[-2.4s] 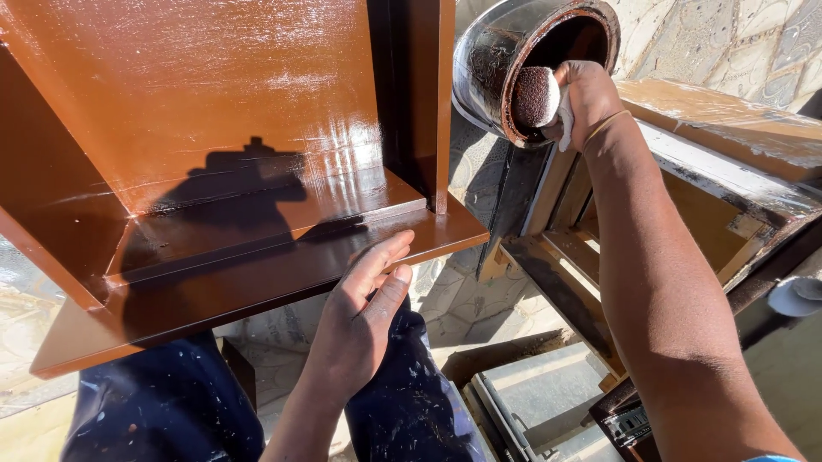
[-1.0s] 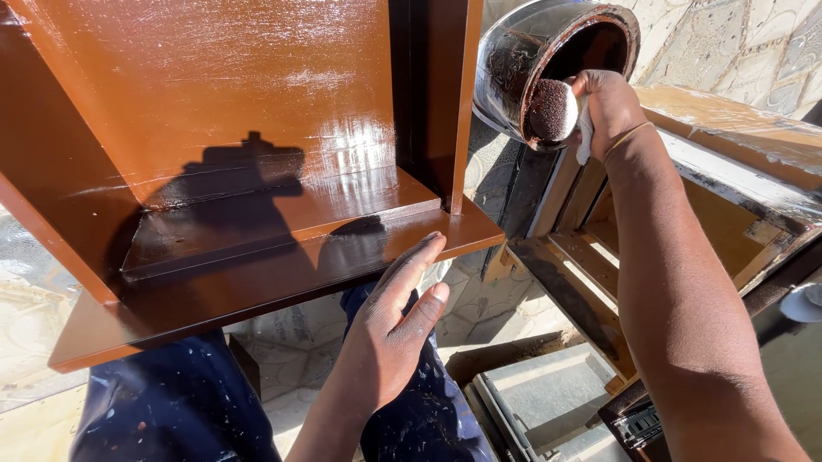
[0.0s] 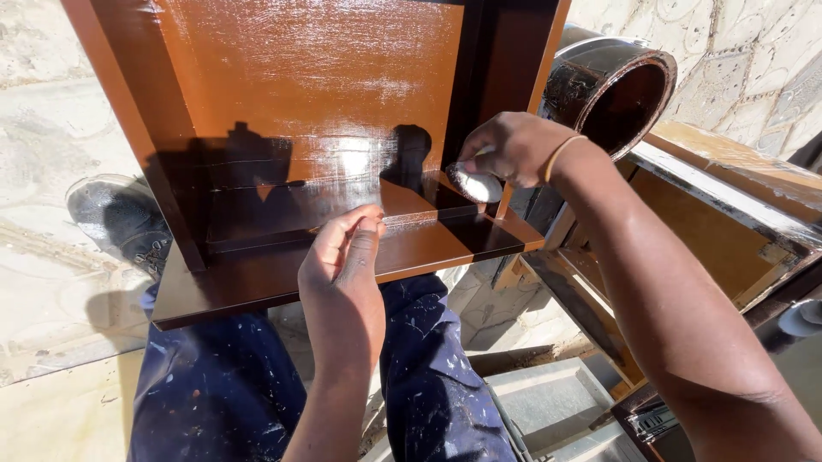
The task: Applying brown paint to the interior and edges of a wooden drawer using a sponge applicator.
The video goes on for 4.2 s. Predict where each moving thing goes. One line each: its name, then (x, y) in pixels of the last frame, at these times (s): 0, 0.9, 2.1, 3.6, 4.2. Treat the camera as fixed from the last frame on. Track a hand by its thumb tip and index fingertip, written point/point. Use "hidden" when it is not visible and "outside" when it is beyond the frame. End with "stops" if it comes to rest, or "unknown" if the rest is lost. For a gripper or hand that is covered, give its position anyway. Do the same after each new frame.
white sponge paint applicator: (478, 185) (488, 214) (436, 196) (450, 189) (481, 181)
left hand: (372, 220)/(382, 207) (333, 221)/(349, 206) (270, 228)/(292, 216) (256, 216)/(265, 199) (251, 205)/(262, 185)
right hand: (464, 162)/(464, 164) (472, 181)/(477, 190) (424, 174)/(440, 183) (465, 188)/(452, 196) (491, 193)/(493, 182)

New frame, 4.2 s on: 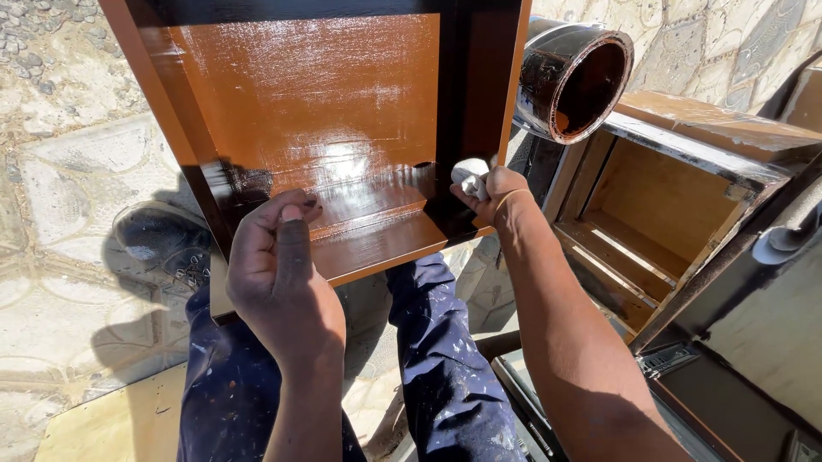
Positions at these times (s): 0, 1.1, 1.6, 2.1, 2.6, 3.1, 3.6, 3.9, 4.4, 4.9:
white sponge paint applicator: (470, 175) (449, 186) (300, 226) (326, 217) (416, 198) (422, 195) (561, 95) (539, 92) (564, 105) (557, 119)
left hand: (297, 213)/(303, 198) (188, 238)/(200, 215) (109, 269)/(120, 244) (134, 274)/(145, 249) (225, 238)/(237, 221) (395, 213)/(402, 203) (570, 243)/(554, 209) (555, 226)/(539, 201) (505, 211)/(502, 196) (501, 206)/(497, 197)
right hand: (481, 184)/(481, 174) (444, 163)/(450, 177) (290, 230)/(288, 222) (361, 226)/(343, 223) (405, 181)/(411, 187) (438, 181)/(435, 185) (562, 104)/(572, 91) (546, 95)/(549, 80) (582, 95)/(584, 96) (569, 106)/(564, 108)

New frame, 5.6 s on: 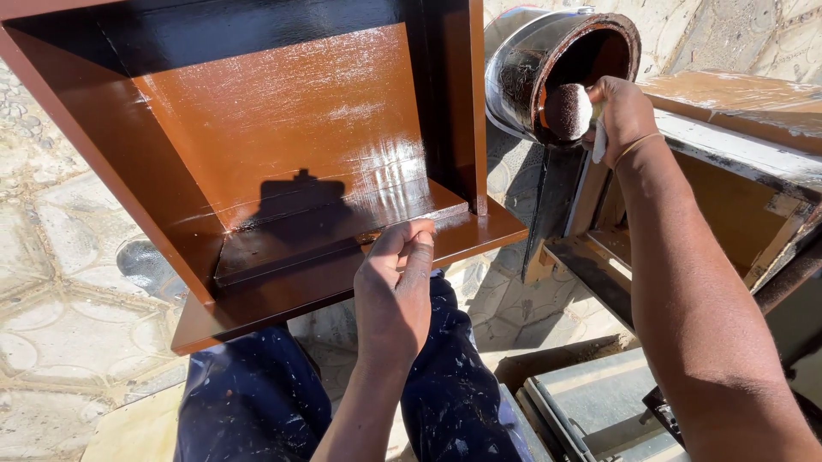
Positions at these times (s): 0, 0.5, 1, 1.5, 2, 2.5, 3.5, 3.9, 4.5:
white sponge paint applicator: (569, 112) (525, 220) (499, 198) (484, 154) outside (505, 193) (510, 184) (502, 141) (484, 93)
left hand: (424, 238)/(436, 228) (405, 235)/(416, 227) (372, 237)/(385, 224) (355, 235)/(372, 218) (366, 227)/(378, 213) (380, 230)/(395, 218) (394, 216)/(409, 208) (395, 207)/(408, 196) (387, 202)/(403, 195)
right hand: (598, 104)/(602, 104) (544, 208)/(530, 201) (505, 218)/(517, 201) (487, 169)/(498, 167) (522, 2)/outside (508, 176)/(506, 175) (522, 165)/(521, 165) (514, 123)/(514, 128) (479, 99)/(489, 82)

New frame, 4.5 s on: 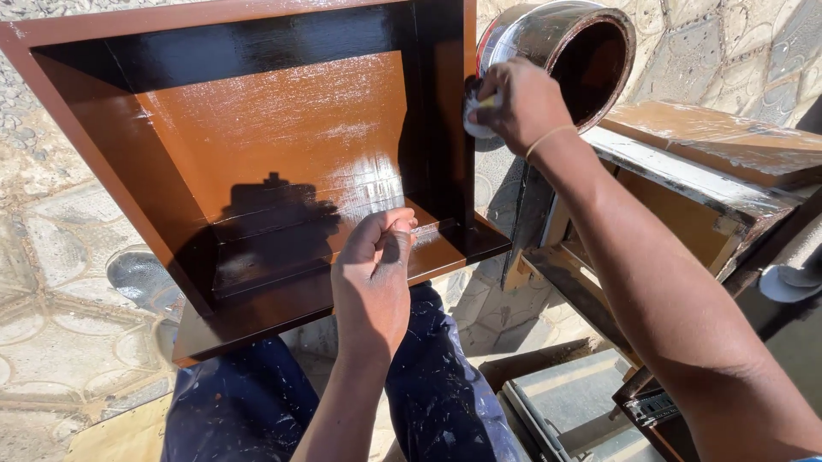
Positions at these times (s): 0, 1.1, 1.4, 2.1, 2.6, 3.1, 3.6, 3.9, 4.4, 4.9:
white sponge paint applicator: (478, 114) (428, 40) (405, 6) outside (433, 106) (473, 221) (433, 233) (431, 238) (427, 246) (249, 311)
left hand: (403, 216)/(415, 209) (390, 238)/(403, 224) (390, 236)/(403, 224) (370, 234)/(385, 225) (339, 237)/(361, 235) (328, 253)/(341, 241) (288, 257)/(298, 244) (193, 263)/(208, 247) (41, 300)/(62, 281) outside

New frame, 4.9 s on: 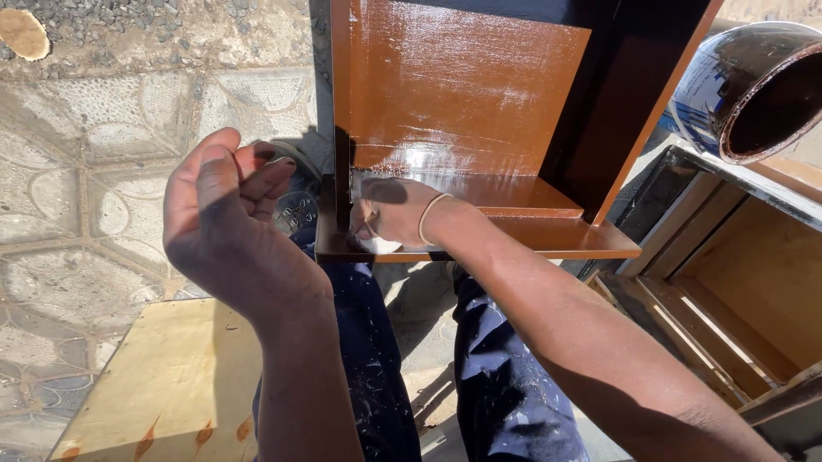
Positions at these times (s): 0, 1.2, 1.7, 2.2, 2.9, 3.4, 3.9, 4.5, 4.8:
white sponge paint applicator: (378, 241) (714, 166) (744, 111) (805, 110) (694, 115) (716, 126) (748, 149) (708, 120) (686, 105)
left hand: (217, 156)/(229, 134) (611, 205)/(607, 174) (729, 266)/(709, 221) (713, 262)/(692, 232) (718, 256)/(696, 222) (695, 255)/(676, 229) (728, 280)/(689, 262) (752, 284)/(715, 251) (759, 270)/(717, 238)
right hand: (375, 222)/(370, 238) (744, 161)/(741, 166) (767, 109)/(788, 112) outside (705, 122)/(717, 95) (740, 116)/(732, 120) (770, 144)/(763, 153) (711, 128)/(726, 113) (693, 113)/(702, 103)

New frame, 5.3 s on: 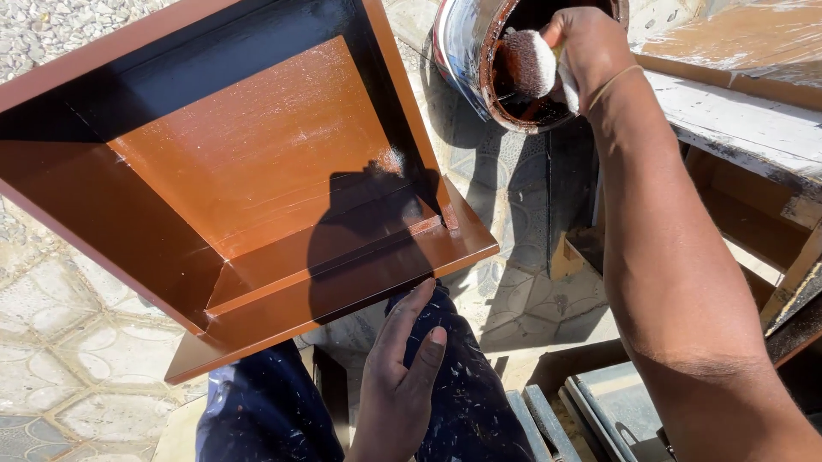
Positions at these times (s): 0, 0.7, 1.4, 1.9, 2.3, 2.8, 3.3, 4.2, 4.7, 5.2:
white sponge paint applicator: (529, 63) (540, 75) (548, 60) (537, 47) (540, 73) (555, 86) (537, 131) (228, 297) (194, 319) (213, 300)
left hand: (441, 330)/(430, 282) (344, 298)/(347, 271) (367, 388)/(368, 304) (438, 337)/(427, 268) (439, 326)/(431, 262) (410, 345)/(412, 279) (352, 364)/(378, 320) (185, 441)/outside outside outside
right hand: (552, 46)/(547, 45) (557, 54)/(554, 63) (557, 41)/(562, 54) (548, 52)/(540, 22) (566, 52)/(558, 52) (570, 63)/(568, 63) (534, 94)/(510, 102) (230, 286)/(221, 287) (198, 330)/(200, 330) (238, 311)/(240, 308)

